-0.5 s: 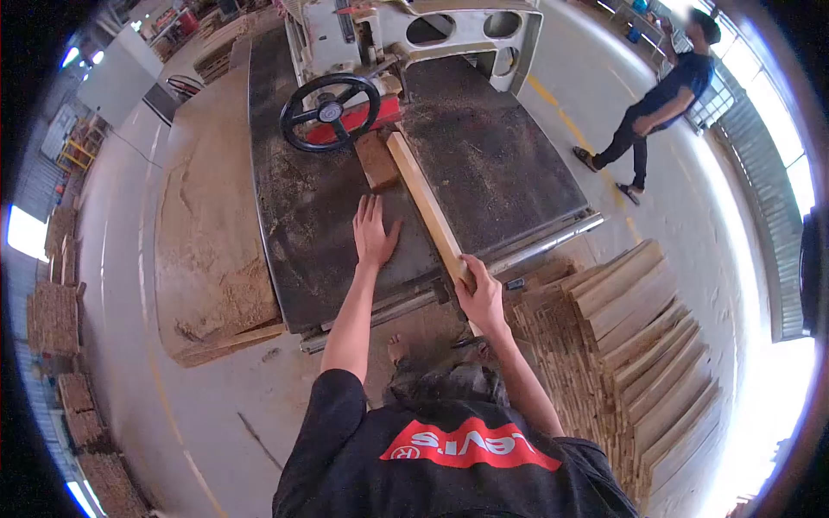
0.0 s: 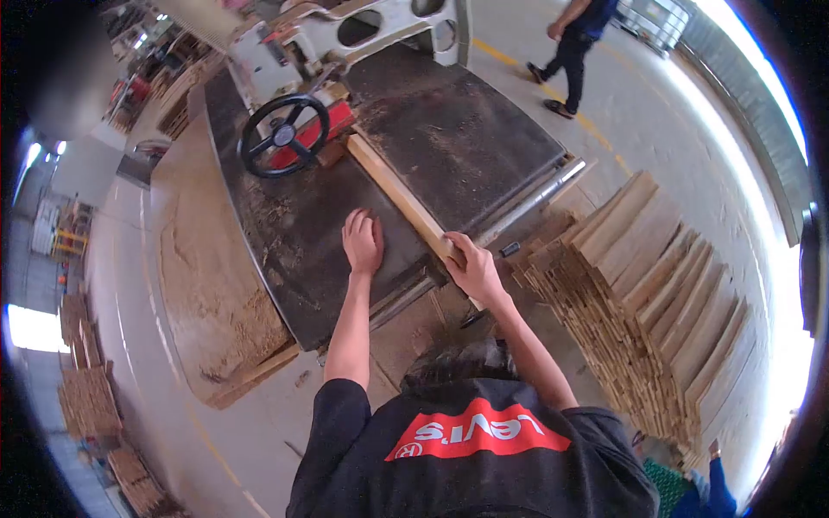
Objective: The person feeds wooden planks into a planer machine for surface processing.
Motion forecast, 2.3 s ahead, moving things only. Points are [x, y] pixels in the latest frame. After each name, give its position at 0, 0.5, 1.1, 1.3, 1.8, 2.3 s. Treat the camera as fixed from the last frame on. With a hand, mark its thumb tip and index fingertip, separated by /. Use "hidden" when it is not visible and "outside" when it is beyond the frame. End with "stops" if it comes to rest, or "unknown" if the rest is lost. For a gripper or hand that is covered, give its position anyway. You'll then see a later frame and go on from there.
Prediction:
left hand: [376, 220]/[372, 217] [384, 222]/[377, 218] [382, 222]/[374, 219] [383, 222]/[373, 217] [375, 226]/[364, 220] [295, 277]/[282, 276]
right hand: [450, 259]/[449, 235] [461, 257]/[463, 244] [647, 340]/[658, 340] [680, 383]/[693, 387] [651, 336]/[667, 338] [443, 279]/[448, 237]

